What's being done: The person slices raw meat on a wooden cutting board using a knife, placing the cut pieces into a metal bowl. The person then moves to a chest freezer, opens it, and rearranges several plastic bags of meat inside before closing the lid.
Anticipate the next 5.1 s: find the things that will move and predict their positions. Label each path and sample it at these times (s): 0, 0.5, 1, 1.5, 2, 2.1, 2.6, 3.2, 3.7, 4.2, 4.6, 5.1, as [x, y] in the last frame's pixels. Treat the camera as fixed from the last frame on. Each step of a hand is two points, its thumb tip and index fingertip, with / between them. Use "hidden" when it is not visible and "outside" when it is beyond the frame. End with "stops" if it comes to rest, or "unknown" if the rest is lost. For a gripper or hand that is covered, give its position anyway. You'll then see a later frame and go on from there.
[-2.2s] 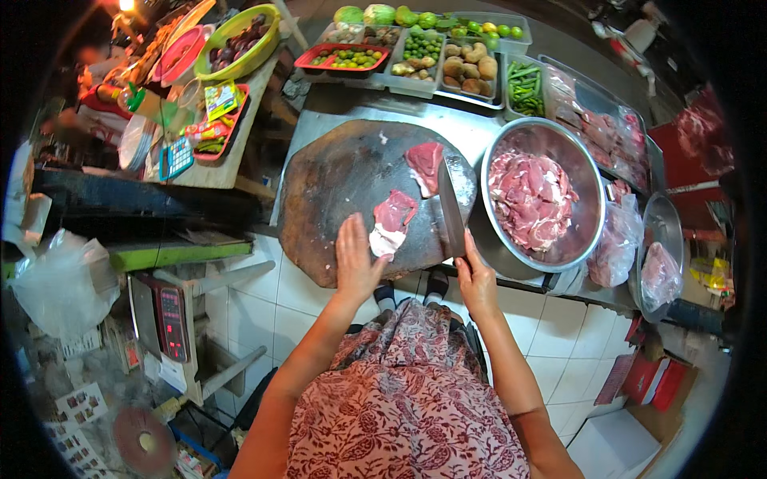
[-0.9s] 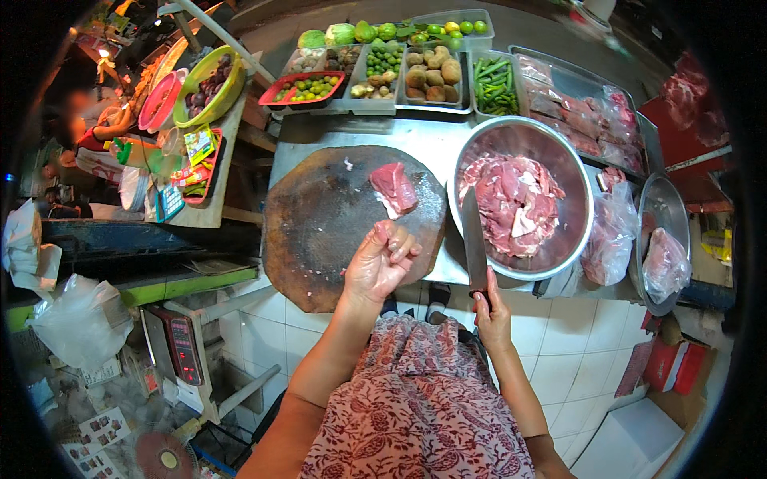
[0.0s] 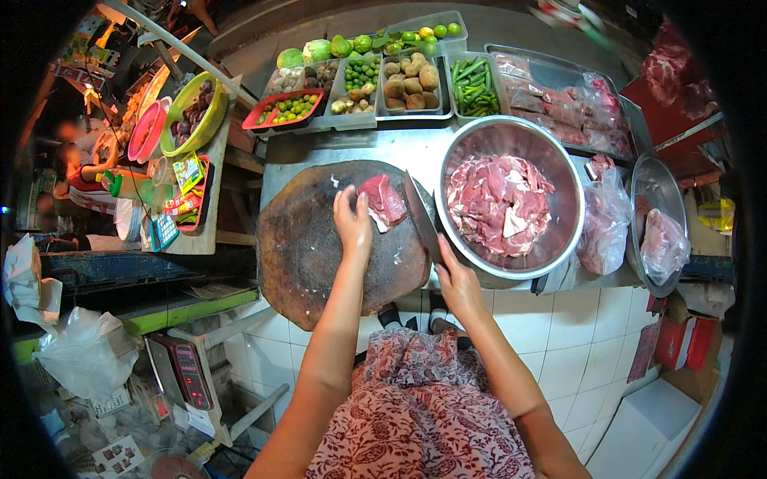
large kitchen knife: [423, 222] [380, 247] [343, 211] [354, 226] [383, 278] [387, 282] [360, 230] [375, 252] [368, 237] [374, 243] [377, 258] [382, 267]
chunk of raw red meat: [382, 201] [364, 243] [344, 242] [351, 244] [359, 246] [360, 247] [349, 251] [352, 258] [342, 252] [345, 260] [351, 257] [351, 257]
left hand: [366, 191]/[353, 187] [368, 229]/[347, 214] [358, 238]/[327, 223] unknown
right hand: [440, 269]/[443, 235] [401, 285]/[398, 253] [369, 257]/[364, 224] [379, 276]/[376, 245] [401, 312]/[396, 279] [410, 321]/[404, 289] [390, 282]/[385, 251] [412, 295]/[396, 263] [401, 279]/[387, 247] [403, 285]/[386, 253] [407, 302]/[399, 271] [420, 314]/[406, 284]

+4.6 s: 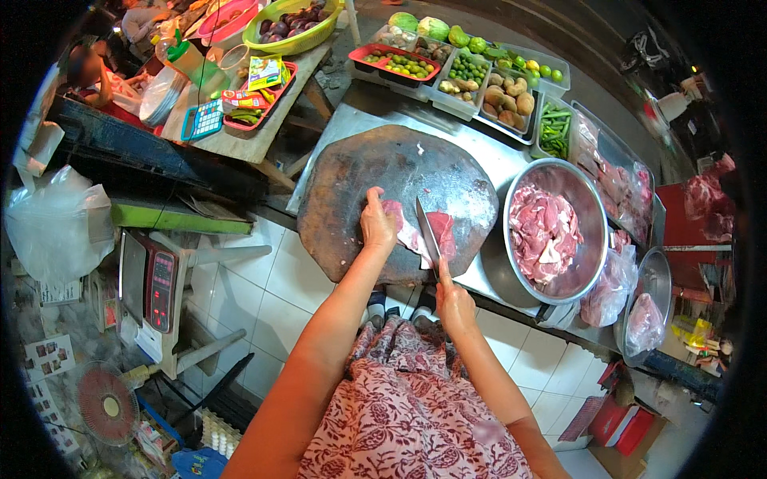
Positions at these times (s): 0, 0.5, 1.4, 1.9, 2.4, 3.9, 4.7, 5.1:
large kitchen knife: [428, 236] [429, 246] [425, 245] [450, 238] [437, 181] [438, 184] [419, 196] [428, 224]
chunk of raw red meat: [437, 234] [437, 234] [437, 234] [437, 234] [427, 203] [425, 213] [432, 215] [440, 233]
long fatty strip of meat: [401, 225] [388, 226] [372, 212] hidden hidden hidden hidden hidden
left hand: [388, 211]/[378, 191] [366, 206]/[359, 191] [370, 206]/[363, 181] [431, 198]/[407, 174] [429, 204]/[401, 180] [418, 204]/[408, 191] [416, 207]/[411, 190] [398, 209]/[394, 192]
right hand: [439, 287]/[446, 255] [445, 302]/[447, 270] [439, 303]/[442, 269] [454, 284]/[467, 256] [444, 224]/[454, 193] [435, 233]/[449, 201] [436, 253]/[435, 216] [442, 282]/[445, 246]

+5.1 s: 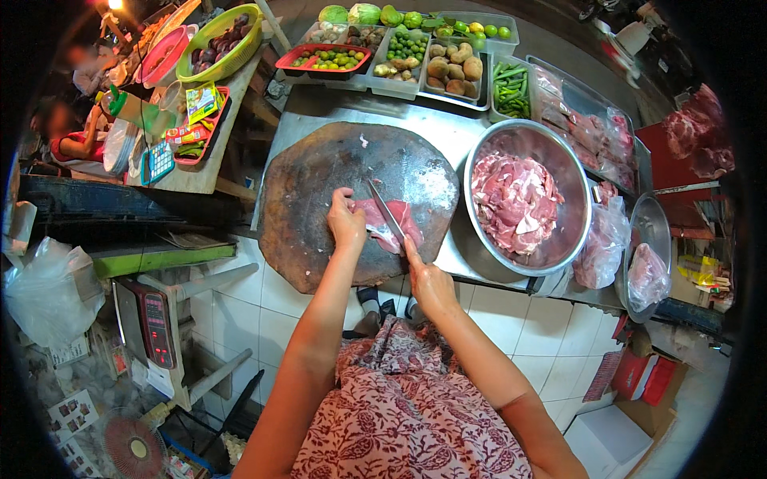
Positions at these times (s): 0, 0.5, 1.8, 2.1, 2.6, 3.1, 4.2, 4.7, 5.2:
large kitchen knife: [388, 217] [375, 198] [376, 202] [397, 235] [416, 215] [402, 171] [416, 259] [419, 190] [398, 201]
chunk of raw red meat: [399, 224] [388, 205] [402, 206] [402, 206] [402, 206] [393, 198] [411, 210] [401, 212] [413, 212]
thin pink meat slice: [373, 220] [356, 209] [357, 222] [386, 204] hidden hidden hidden hidden hidden
left hand: [357, 207]/[348, 191] [383, 230]/[384, 227] [362, 215]/[352, 193] [388, 223]/[391, 197] [383, 189]/[363, 171] [402, 194]/[370, 173] [404, 200]/[384, 171] [383, 202]/[377, 186] [393, 220]/[394, 213]
right hand: [415, 273]/[410, 235] [399, 253]/[395, 219] [398, 248]/[392, 214] [416, 288]/[415, 252] [429, 265]/[437, 232] [416, 213]/[420, 182] [426, 300]/[432, 268] [422, 244]/[435, 211] [412, 269]/[416, 231]

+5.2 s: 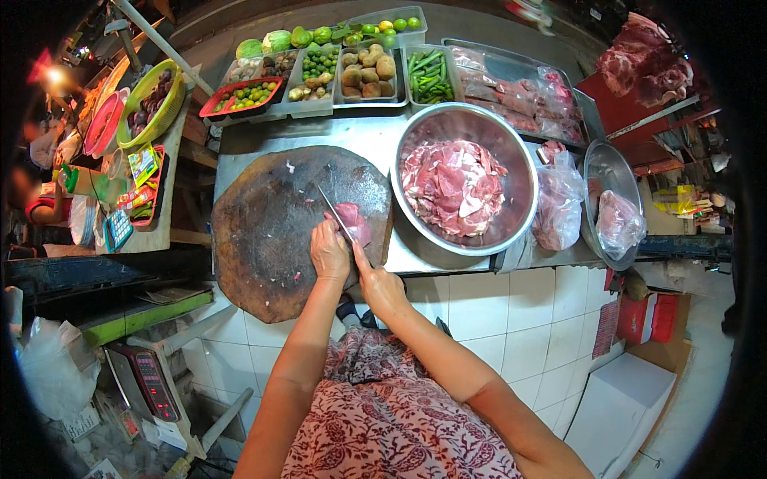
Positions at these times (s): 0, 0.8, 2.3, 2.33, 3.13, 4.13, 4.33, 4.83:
large kitchen knife: [336, 216] [329, 203] [341, 223] [337, 216] [352, 231] [341, 177] [343, 191] [336, 184]
chunk of raw red meat: [351, 223] [345, 212] [340, 202] [340, 202] [340, 202] [336, 203] [335, 203] [325, 192]
left hand: [337, 235]/[335, 228] [328, 213]/[324, 203] [324, 218]/[317, 205] [325, 220]/[318, 207] [421, 203]/[418, 175] unknown
right hand: [366, 277]/[359, 240] [357, 258]/[349, 221] [372, 267]/[362, 232] [371, 265]/[360, 230] [385, 283]/[379, 258] [359, 216]/[359, 187] [366, 231]/[363, 201] [358, 226]/[356, 196]

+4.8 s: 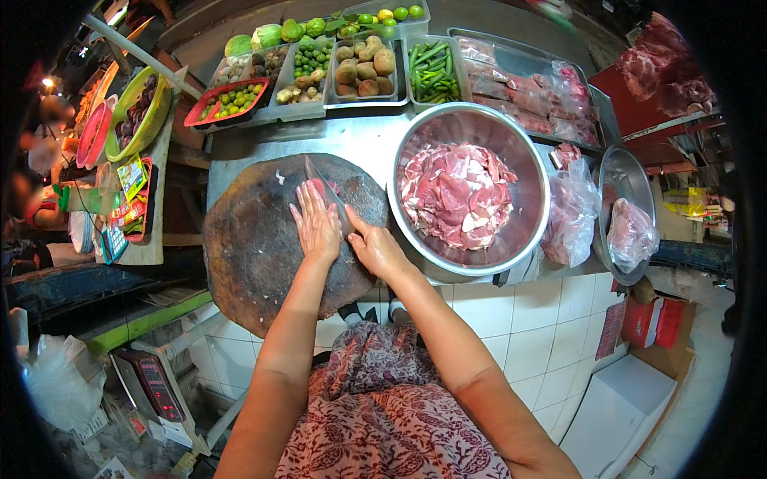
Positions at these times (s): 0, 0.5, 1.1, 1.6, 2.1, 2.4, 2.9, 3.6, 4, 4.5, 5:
large kitchen knife: [330, 195] [354, 250] [369, 258] [330, 185] [332, 207] [326, 197] [339, 221] [346, 245] [339, 239] [362, 194] [343, 185]
chunk of raw red meat: [319, 201] [324, 207] [331, 215] [322, 212] [342, 212] stops
thin pink meat slice: hidden hidden hidden hidden hidden hidden [327, 221] [318, 224] [342, 235] hidden hidden
right hand: [353, 240]/[352, 208] [369, 282]/[370, 252] [390, 307]/[394, 272] [338, 236]/[345, 200] [354, 269]/[353, 231] [349, 251]/[347, 216] [365, 276]/[361, 240] [378, 298]/[372, 261] [359, 278]/[354, 243] [372, 244]/[380, 209] [362, 230]/[363, 200]

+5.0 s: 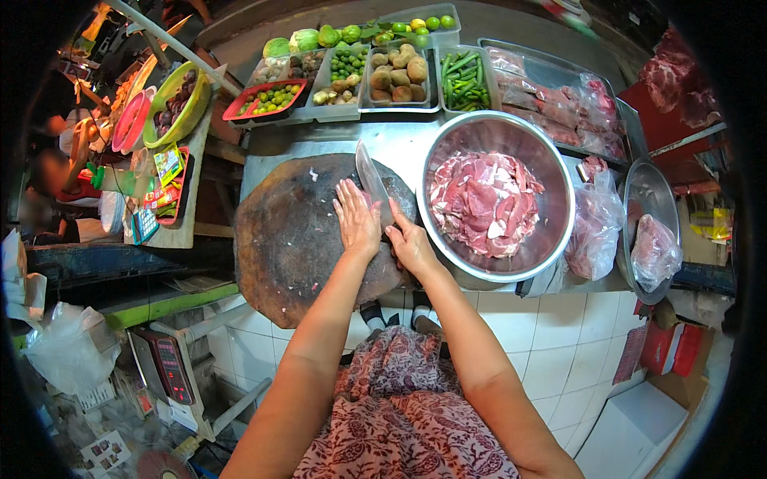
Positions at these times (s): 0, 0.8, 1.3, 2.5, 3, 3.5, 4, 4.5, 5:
large kitchen knife: [374, 186] [380, 219] [392, 274] [376, 219] [367, 207] [363, 199] [360, 183] [367, 199] [392, 259]
chunk of raw red meat: [368, 210] [368, 205] [368, 206] [374, 206] [373, 213] [373, 203] [375, 194] [378, 196] [388, 203]
left hand: [377, 202]/[345, 180] [379, 212]/[354, 184] [359, 211]/[342, 183] [360, 201]/[356, 192] [343, 206]/[344, 196] [360, 212]/[365, 201] [362, 201]/[363, 199] [366, 227]/[368, 223] [399, 202]/[385, 180]
right hand: [390, 231]/[393, 201] [395, 259]/[397, 229] [414, 314]/[414, 282] [389, 261]/[391, 226] [386, 259]/[386, 223] [385, 253]/[382, 218] [383, 232]/[379, 198] [392, 239]/[382, 208] [405, 291]/[405, 258]

